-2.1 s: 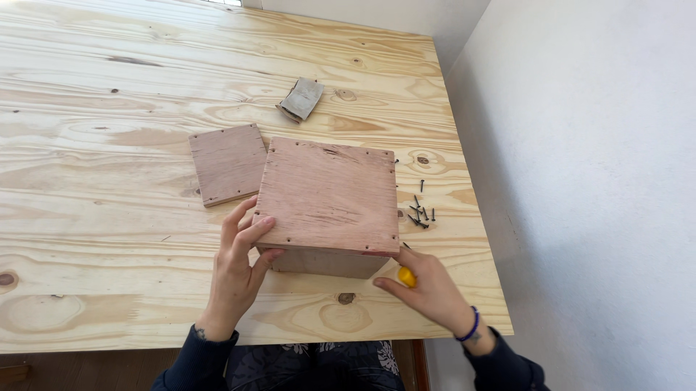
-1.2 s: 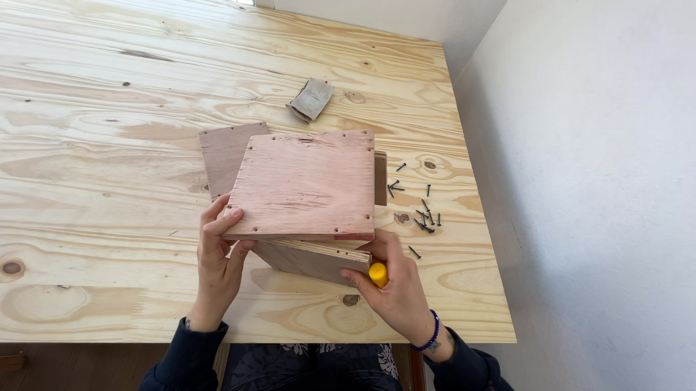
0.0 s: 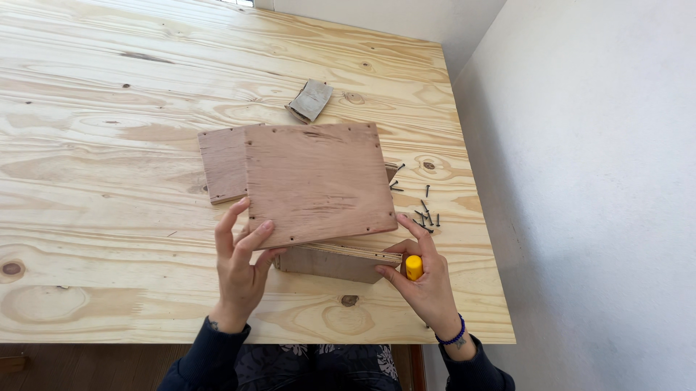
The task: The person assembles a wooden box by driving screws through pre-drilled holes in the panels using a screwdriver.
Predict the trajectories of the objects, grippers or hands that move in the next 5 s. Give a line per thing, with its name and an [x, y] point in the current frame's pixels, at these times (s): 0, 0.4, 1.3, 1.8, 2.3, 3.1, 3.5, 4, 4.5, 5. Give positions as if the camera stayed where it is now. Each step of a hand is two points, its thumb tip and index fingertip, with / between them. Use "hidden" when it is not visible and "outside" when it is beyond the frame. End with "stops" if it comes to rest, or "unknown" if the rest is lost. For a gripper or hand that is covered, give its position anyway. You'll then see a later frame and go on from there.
large reddish plywood panel: [319, 182] [233, 148] [235, 168] stops
three-sided plywood box frame: [335, 258] [329, 218] [341, 214] [342, 214] [346, 212] [353, 222] [353, 220] [362, 202] [349, 193] [342, 191]
yellow-handled screwdriver: [413, 267] [413, 269] [440, 260] [423, 269] [378, 272] [418, 224] [497, 317] [479, 302] [416, 310] [410, 307]
left hand: [277, 242]/[269, 226] [215, 213]/[196, 194] [224, 217]/[209, 200] [229, 186]/[224, 183] [290, 172]/[296, 163] [301, 269]/[292, 234] [319, 265]/[320, 241] [360, 244]/[370, 186] [387, 243]/[399, 207] [378, 234]/[394, 203]
right hand: [376, 268]/[399, 218] [379, 269]/[387, 242] [409, 256]/[407, 241] [409, 259]/[389, 235] [379, 274]/[352, 241] [426, 231]/[389, 199] [494, 342]/[479, 324] [498, 334]/[521, 350] [436, 355]/[408, 313] [413, 331]/[395, 326]

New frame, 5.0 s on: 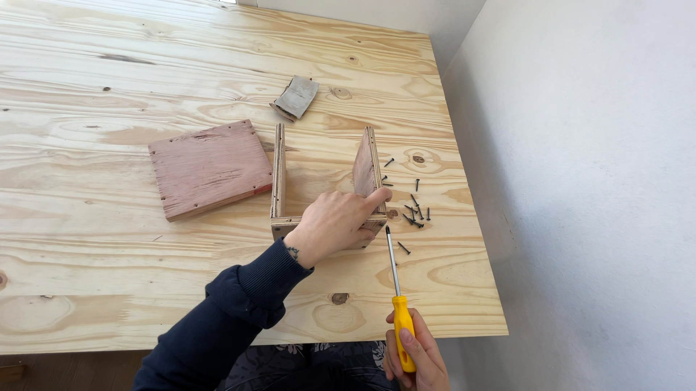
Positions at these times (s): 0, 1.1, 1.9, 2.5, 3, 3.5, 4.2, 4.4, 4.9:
yellow-handled screwdriver: [400, 304] [398, 297] [404, 293] [414, 291] [407, 292] [415, 290] [413, 292] [413, 278] [401, 305]
left hand: [366, 232]/[382, 200] [368, 223]/[380, 193] [358, 217]/[375, 202] [361, 216]/[375, 204] [355, 217]/[376, 204] [358, 215]/[376, 204] [368, 229]/[378, 206] [369, 231]/[384, 191] [390, 258]/[405, 254]
right hand: [403, 328]/[386, 324] [396, 310]/[380, 302] [390, 321]/[399, 312] [418, 278]/[413, 302] [407, 280]/[401, 307] [417, 295]/[395, 277] [411, 291]/[403, 274] [419, 281]/[403, 257] [405, 306]/[391, 279]

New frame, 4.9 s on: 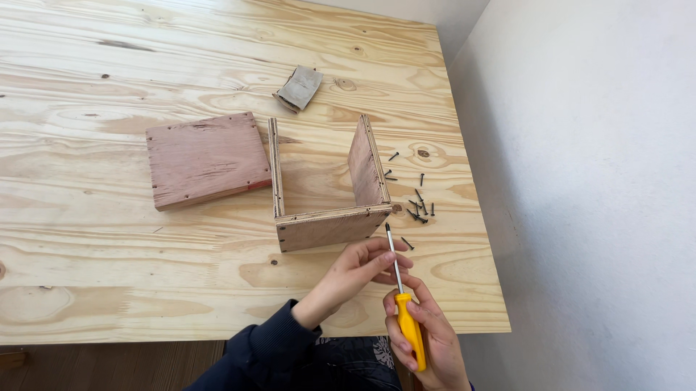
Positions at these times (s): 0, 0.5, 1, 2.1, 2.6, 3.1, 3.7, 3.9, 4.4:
yellow-handled screwdriver: [403, 301] [402, 292] [412, 290] [415, 288] [415, 289] [424, 290] [419, 289] [419, 297] [415, 293]
left hand: [394, 253]/[409, 250] [396, 243]/[405, 241] [395, 240]/[405, 255] [353, 224]/[346, 215] [356, 227]/[346, 216] stops
right hand: [408, 302]/[394, 275] [406, 294]/[392, 268] [430, 320]/[405, 314] [427, 304]/[408, 297] [417, 301]/[409, 282] [430, 292]/[406, 269] [418, 298]/[409, 265] [423, 308]/[403, 276] [417, 299]/[405, 264]

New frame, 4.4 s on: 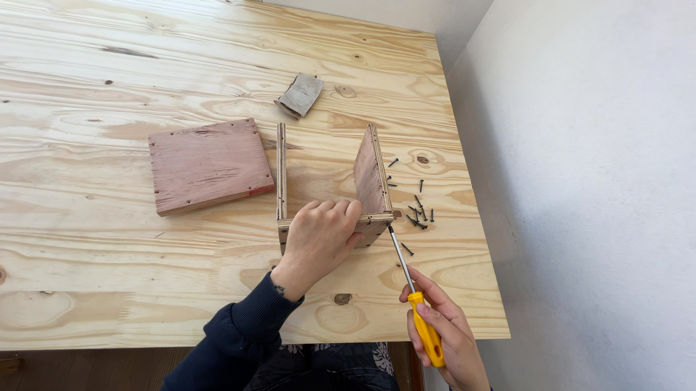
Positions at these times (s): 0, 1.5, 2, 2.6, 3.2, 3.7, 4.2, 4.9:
three-sided plywood box frame: [333, 191] [331, 192] [331, 190] [331, 191] [317, 195] stops
yellow-handled screwdriver: [416, 299] [414, 300] [414, 297] [432, 283] [436, 259] [443, 261] stops
left hand: [358, 235]/[347, 223] [357, 237]/[347, 223] [359, 236]/[348, 223] [363, 233]/[353, 223] [342, 220]/[356, 222] [351, 231]/[354, 221] stops
right hand: [419, 305]/[406, 270] [420, 296]/[400, 262] [420, 286]/[399, 257] [424, 281]/[409, 244] [418, 264]/[415, 231] [445, 261]/[421, 238] [433, 261]/[418, 227] [432, 265]/[416, 227]

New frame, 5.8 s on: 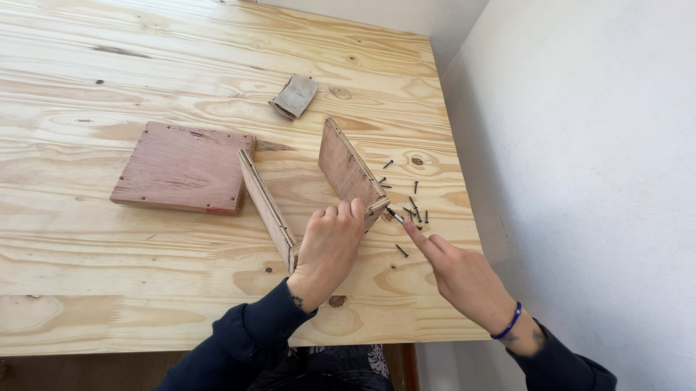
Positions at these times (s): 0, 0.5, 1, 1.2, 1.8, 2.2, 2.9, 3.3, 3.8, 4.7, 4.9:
yellow-handled screwdriver: [400, 219] [398, 218] [439, 271] [440, 272] [440, 271] [443, 274] [445, 266] [440, 270] [441, 270] [445, 266] [441, 272]
left hand: [341, 227]/[352, 224] [349, 234]/[352, 224] [349, 234]/[351, 224] [348, 234]/[353, 224] [365, 239]/[359, 216] [397, 223]/[398, 227] [381, 225]/[381, 175] [364, 214]/[382, 179] [376, 212]/[381, 179] [370, 210]/[381, 180] [371, 211]/[382, 184]
right hand: [443, 265]/[406, 220] [439, 266]/[400, 223] [417, 256]/[395, 226] [416, 248]/[399, 254] [418, 255]/[411, 249] [419, 256]/[410, 248] [465, 276]/[441, 289] [444, 289]/[435, 282] [450, 272]/[429, 281] [447, 271]/[449, 288] [438, 283]/[448, 279]

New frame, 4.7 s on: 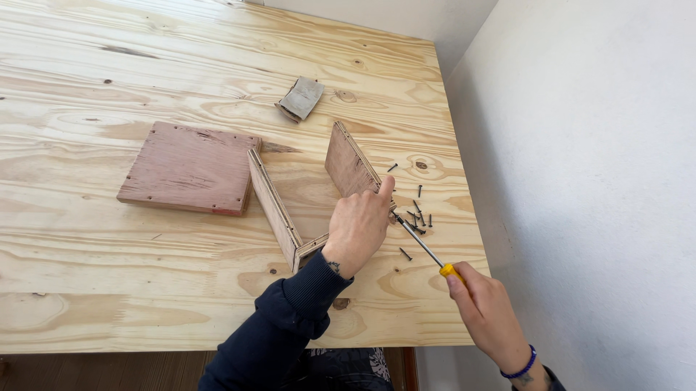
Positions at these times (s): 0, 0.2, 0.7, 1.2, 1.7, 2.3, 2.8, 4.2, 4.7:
yellow-handled screwdriver: [448, 270] [444, 277] [449, 279] [442, 276] [447, 274] [451, 267] [452, 267] [446, 274] [420, 220]
left hand: [374, 214]/[385, 184] [374, 215]/[386, 188] [394, 218]/[385, 187] [393, 214]/[385, 184] [389, 213]/[385, 186] [388, 214]/[384, 185] [389, 215]/[384, 188] [388, 212]/[385, 187] [387, 218]/[384, 189]
right hand: [450, 275]/[452, 292] [441, 288]/[451, 284] [448, 285]/[444, 293] [445, 280]/[437, 293] [456, 276]/[434, 285] [448, 275]/[456, 267] [446, 274]/[460, 269] [437, 278]/[452, 273] [399, 219]/[399, 226]

